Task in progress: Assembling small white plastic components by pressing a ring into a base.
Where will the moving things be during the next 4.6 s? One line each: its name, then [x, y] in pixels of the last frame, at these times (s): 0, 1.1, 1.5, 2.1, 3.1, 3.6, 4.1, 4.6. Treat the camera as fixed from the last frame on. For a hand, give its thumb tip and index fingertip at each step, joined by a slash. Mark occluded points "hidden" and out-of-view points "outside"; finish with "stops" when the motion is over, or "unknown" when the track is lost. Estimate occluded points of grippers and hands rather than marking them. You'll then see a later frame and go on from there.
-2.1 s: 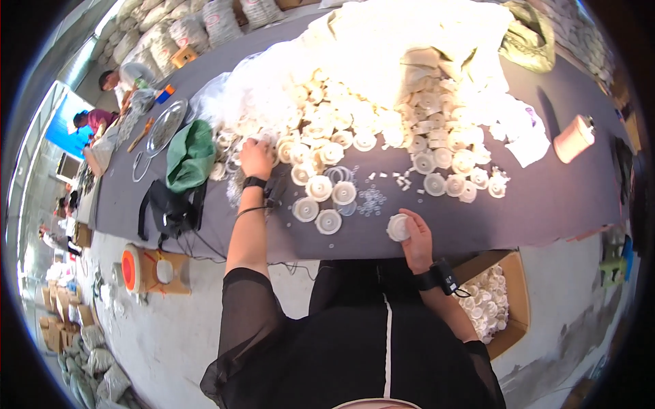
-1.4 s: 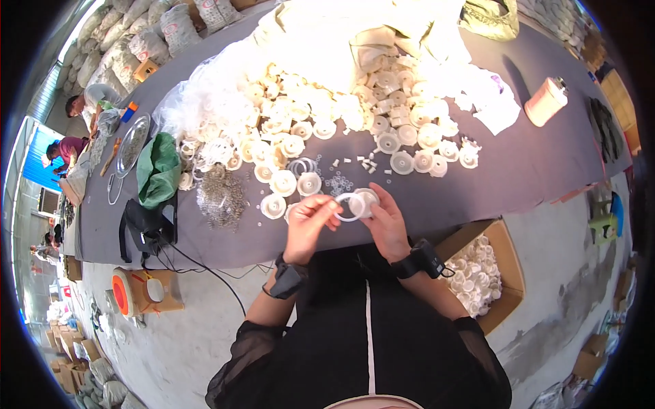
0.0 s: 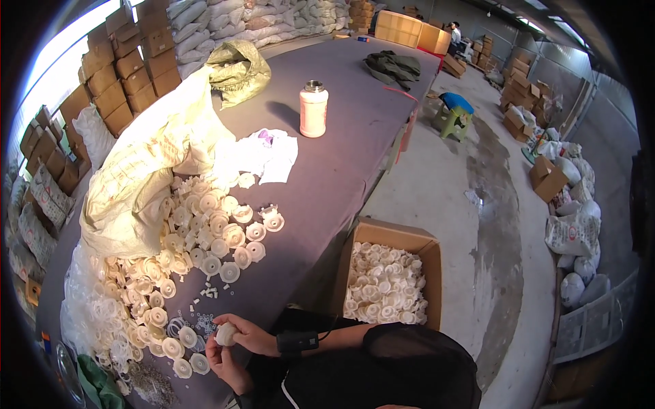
white plastic base: [226, 333] [222, 341] [223, 346] [235, 342] [291, 314] [266, 329] [238, 344] hidden
left hand: [223, 345]/[218, 339] [226, 347]/[221, 337] [209, 352]/[215, 339] [218, 349]/[227, 343] [243, 332]/[247, 337] [178, 355]/[172, 352] [223, 349]/[226, 345] [195, 339]/[190, 336]
right hand: [232, 338]/[213, 320] [231, 339]/[219, 327] [235, 346]/[224, 339] [229, 331]/[227, 336] [285, 287]/[288, 300] [397, 271]/[393, 271] [236, 332]/[231, 335] [374, 272]/[376, 275]

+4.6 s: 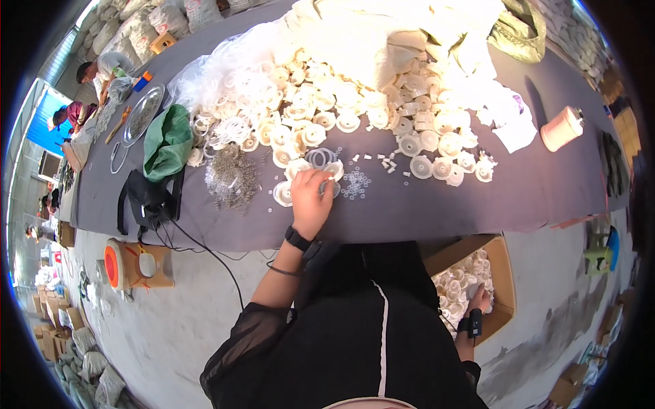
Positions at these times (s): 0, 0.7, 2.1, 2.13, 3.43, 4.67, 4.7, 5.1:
white plastic base: [333, 171] [369, 210] [372, 208] [372, 208] [372, 218] [370, 231] stops
left hand: [333, 184]/[333, 177] [332, 192]/[335, 190] [370, 225]/[374, 218] [370, 225]/[374, 218] [367, 226]/[371, 216] [361, 219]/[364, 227] [360, 217]/[363, 227] [352, 216]/[361, 228]
right hand: [481, 283]/[477, 286] [376, 212]/[368, 207] [386, 206]/[377, 202] [387, 206]/[376, 203] [400, 217]/[386, 204] [384, 216]/[373, 210] [383, 217]/[372, 212] [382, 222]/[371, 217]

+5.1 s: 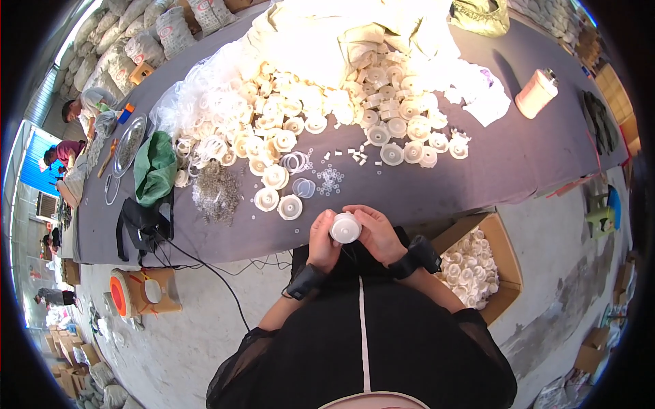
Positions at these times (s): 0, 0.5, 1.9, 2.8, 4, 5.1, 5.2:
white plastic base: [345, 228] [349, 213] [349, 218] [357, 205] [356, 204] [353, 209] [352, 211]
thin white plastic ring: hidden hidden hidden [209, 147] [347, 198] hidden hidden
left hand: [327, 212]/[338, 222] [333, 212]/[336, 204] [330, 207]/[337, 208] [223, 156]/[222, 153] [339, 208]/[341, 197] [342, 215]/[341, 213] [341, 215]/[340, 213]
right hand: [357, 213]/[346, 209] [360, 224]/[360, 202] [359, 211]/[349, 204] [363, 200]/[355, 196] [364, 198]/[354, 195] [360, 204]/[352, 194] [359, 206]/[351, 195]

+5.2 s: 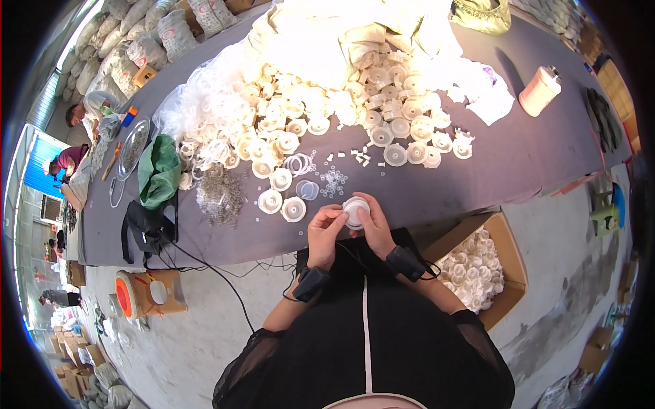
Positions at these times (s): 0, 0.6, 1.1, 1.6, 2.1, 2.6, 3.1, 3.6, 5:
white plastic base: [355, 213] [356, 220] [355, 221] [354, 210] [357, 205] [351, 222] [459, 250] hidden hidden
left hand: [345, 217]/[343, 215] [341, 215]/[341, 214] [338, 215]/[339, 211] [337, 214]/[337, 209] [347, 217]/[344, 197] [337, 219]/[345, 214] [289, 171]/[285, 164] [272, 164]/[266, 153] [294, 167]/[292, 162]
right hand: [362, 207]/[355, 197] [364, 209]/[352, 204] [368, 205]/[356, 202] [369, 214]/[366, 199] [364, 216]/[370, 194] [365, 223]/[357, 216] [474, 244]/[465, 245] [483, 286]/[474, 283] unknown

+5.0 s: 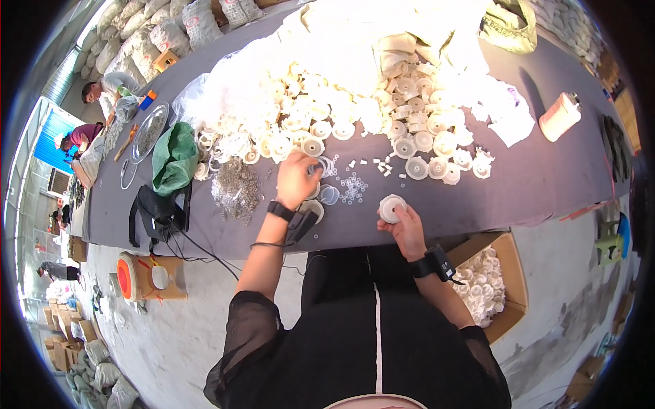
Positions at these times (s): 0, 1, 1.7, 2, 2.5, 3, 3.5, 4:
white plastic base: hidden [381, 212] [379, 234] [387, 210] [383, 199] stops
thin white plastic ring: [318, 168] [379, 211] hidden hidden hidden hidden hidden hidden
left hand: [314, 170]/[312, 165] [366, 214]/[366, 212] [370, 214]/[371, 216] [353, 196]/[353, 196] [317, 157]/[319, 150] [326, 174]/[324, 168] [314, 165]/[312, 162] [321, 164]/[322, 157]

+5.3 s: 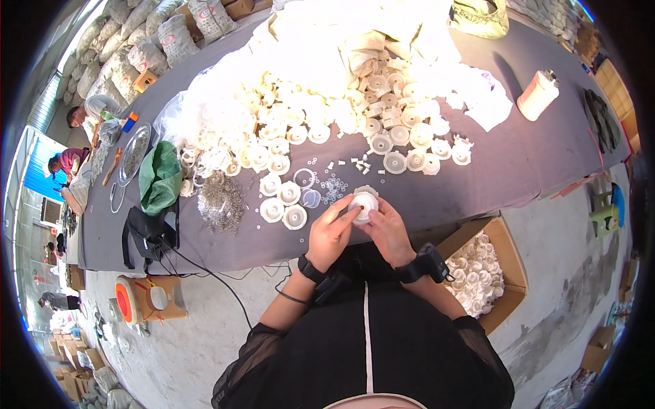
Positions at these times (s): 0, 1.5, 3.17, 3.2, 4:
white plastic base: [363, 208] [356, 223] [355, 194] [356, 189] [339, 160]
left hand: [349, 221]/[358, 209] [343, 215]/[349, 227] [317, 182]/[316, 184] [309, 178]/[308, 176] [297, 180]/[290, 163]
right hand: [372, 210]/[364, 195] [358, 222]/[355, 206] [368, 204]/[359, 195] [371, 200]/[364, 190] [379, 201]/[383, 181]

